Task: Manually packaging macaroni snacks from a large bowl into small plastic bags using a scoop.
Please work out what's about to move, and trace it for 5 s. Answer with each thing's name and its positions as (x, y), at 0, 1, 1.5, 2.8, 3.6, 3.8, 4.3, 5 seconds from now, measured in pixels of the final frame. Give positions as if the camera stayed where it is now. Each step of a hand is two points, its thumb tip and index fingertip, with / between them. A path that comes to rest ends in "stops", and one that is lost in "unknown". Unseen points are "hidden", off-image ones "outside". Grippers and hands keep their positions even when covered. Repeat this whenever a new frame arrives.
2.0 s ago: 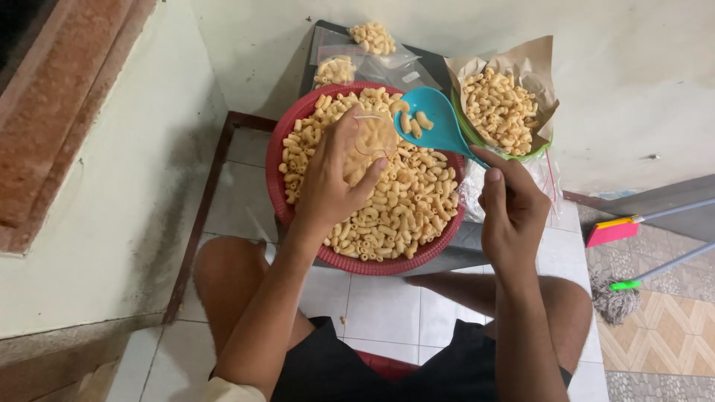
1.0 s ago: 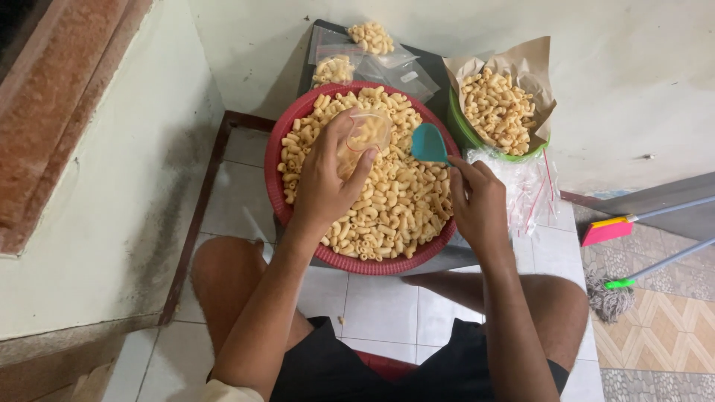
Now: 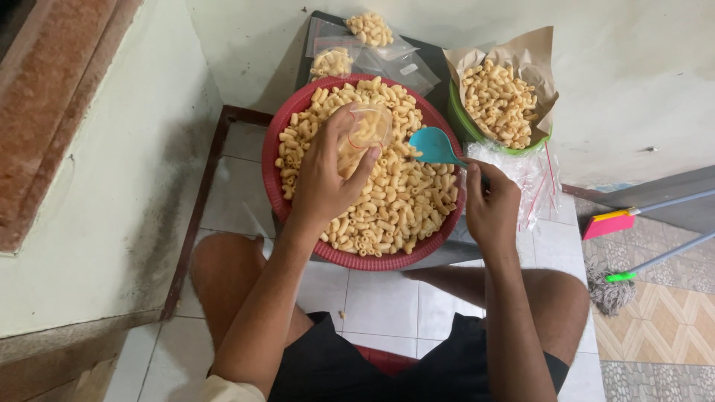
blue plastic scoop: (437, 148) (418, 146) (434, 125) (439, 213) (455, 181) (455, 151) (447, 128) (439, 183)
left hand: (378, 150)/(354, 105) (379, 154)/(354, 103) (381, 156)/(353, 99) (375, 154)/(353, 105) (374, 156)/(355, 105) (382, 161)/(359, 109) (368, 152)/(359, 109) (387, 164)/(348, 108)
right hand: (477, 168)/(460, 162) (464, 162)/(443, 156) (490, 166)/(467, 152) (475, 219)/(467, 222) (508, 202)/(492, 203) (510, 191)/(492, 178) (490, 181)/(482, 162) (469, 205)/(461, 199)

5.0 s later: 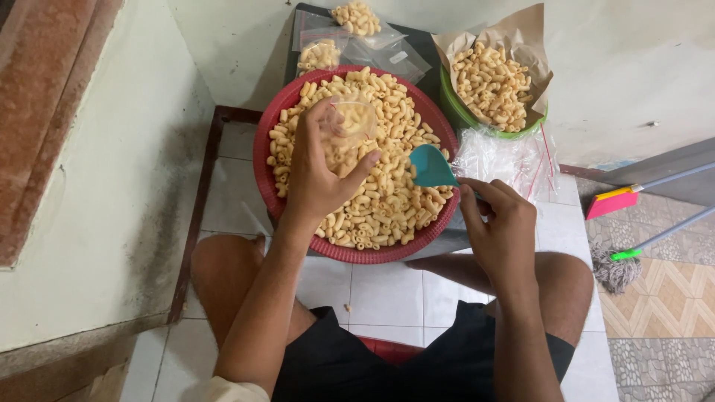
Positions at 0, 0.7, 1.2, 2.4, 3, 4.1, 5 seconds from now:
blue plastic scoop: (433, 169) (448, 131) (442, 106) (414, 155) (413, 105) (407, 135) (420, 102)
left hand: (379, 152)/(335, 97) (376, 146)/(343, 101) (369, 141)/(344, 98) stops
right hand: (465, 188)/(457, 183) (511, 163)/(490, 157) (483, 158)/(476, 136) (459, 169)/(445, 167) (468, 155)/(456, 134) (443, 158)/(431, 149) (479, 157)/(462, 132)

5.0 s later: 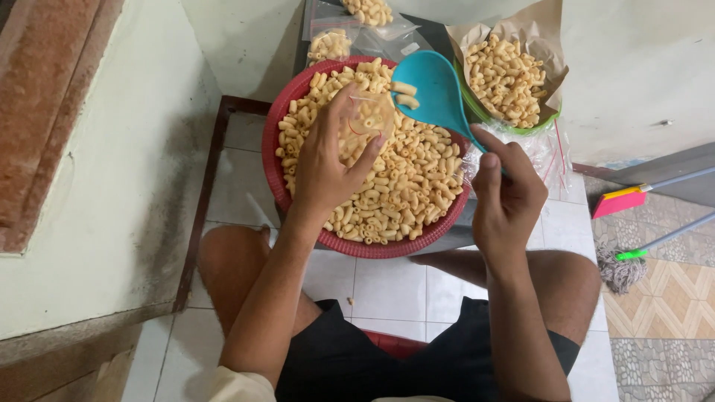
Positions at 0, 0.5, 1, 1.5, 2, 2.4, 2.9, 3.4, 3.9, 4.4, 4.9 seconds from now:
blue plastic scoop: (433, 95) (445, 118) (419, 137) (429, 92) (442, 138) (423, 140) (426, 144) (417, 150) (429, 128) (425, 91) (437, 141)
left hand: (380, 136)/(353, 86) (382, 139)/(356, 88) (382, 138)/(357, 90) (383, 140)/(357, 90) (366, 128)/(359, 91) (384, 139)/(354, 91) (374, 133)/(354, 94) (378, 137)/(350, 94) stops
right hand: (492, 152)/(476, 127) (476, 154)/(471, 136) (467, 158)/(449, 152) (483, 156)/(472, 127) (468, 161)/(463, 150) (473, 156)/(454, 155) (468, 164)/(452, 156) (466, 163)/(449, 160) (483, 154)/(465, 146) (484, 150)/(470, 121) (465, 167)/(457, 155)

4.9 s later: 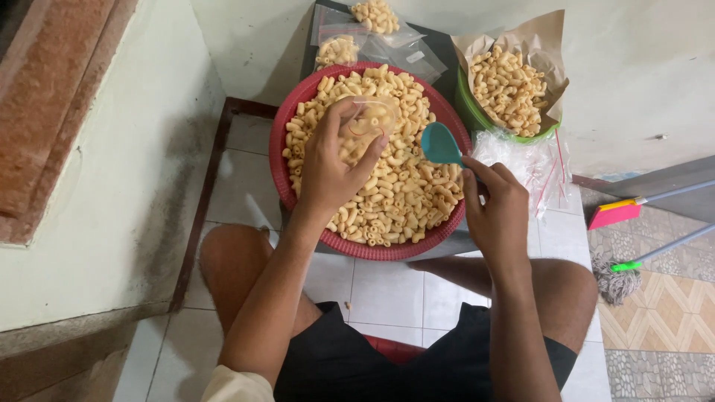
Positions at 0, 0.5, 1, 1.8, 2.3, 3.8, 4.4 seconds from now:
blue plastic scoop: (442, 146) (416, 150) (436, 141) (443, 115) (427, 95) (559, 160) (559, 160)
clear zip bag with macaroni: (365, 128) (363, 127) (364, 128) (365, 131) (367, 127) (436, 152) (431, 153)
left hand: (387, 139)/(359, 101) (386, 136)/(359, 99) (385, 139)/(357, 100) (390, 143)/(362, 96) (386, 139)/(364, 93) (449, 166)/(419, 138) (443, 168)/(417, 143)
right hand: (470, 172)/(462, 160) (456, 168)/(438, 166) (475, 162)/(459, 154) (499, 149)/(477, 140) (494, 149)/(474, 127) (445, 182)/(434, 177) (450, 167)/(433, 184)

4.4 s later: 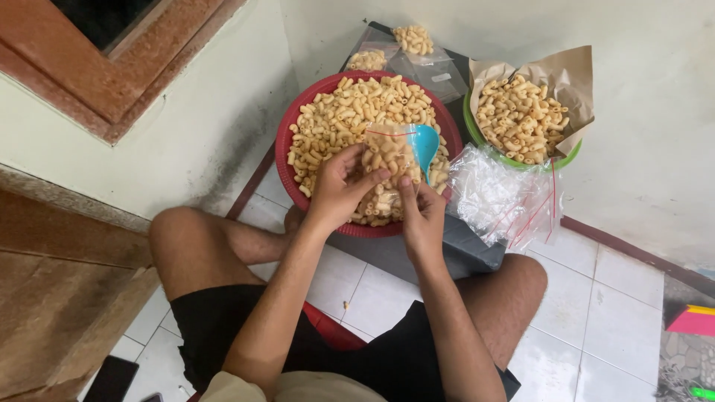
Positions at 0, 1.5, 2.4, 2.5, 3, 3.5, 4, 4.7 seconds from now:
clear zip bag with macaroni: (391, 163) (380, 180) (389, 176) (388, 176) (385, 182) (387, 185) (389, 189) (385, 200)
left hand: (391, 175)/(380, 152) (385, 172)/(376, 171) (386, 180)/(370, 149) (386, 180)/(371, 150) (382, 177)/(371, 164) (385, 181)/(377, 167) (383, 177)/(376, 171) (383, 176)/(377, 177)
right hand: (410, 182)/(394, 195) (385, 195)/(390, 175) (412, 184)/(425, 175) (408, 185)/(422, 177) (403, 185)/(415, 173) (404, 185)/(411, 183) (402, 186)/(412, 173) (393, 189)/(402, 186)

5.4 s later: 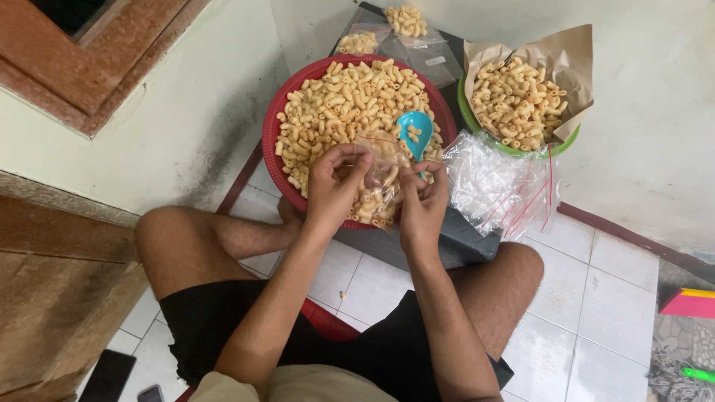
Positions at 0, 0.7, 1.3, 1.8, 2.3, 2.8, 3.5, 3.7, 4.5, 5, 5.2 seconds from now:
clear zip bag with macaroni: (379, 183) (376, 181) (391, 190) (387, 198) (383, 196) (370, 172) (481, 43) stops
empty clear zip bag: hidden hidden hidden hidden hidden hidden hidden hidden (483, 162) (415, 161) (394, 153)
left hand: (369, 158)/(365, 154) (355, 148)/(352, 145) (385, 167)/(385, 163) (404, 185)/(406, 182) (383, 168)/(385, 167) (355, 129)/(355, 126) (441, 98)/(443, 94) (455, 157)/(460, 147) (454, 139)/(453, 134) (393, 125)/(388, 121) (349, 114)/(335, 83)
right hand: (410, 172)/(418, 170) (405, 172)/(416, 145) (423, 176)/(426, 165) (410, 185)/(414, 185) (422, 180)/(424, 185) (459, 170)/(459, 176) (494, 174)/(503, 172) (539, 171)/(544, 169) (506, 169)/(536, 142) (451, 173)/(465, 153) (445, 171)/(456, 158)

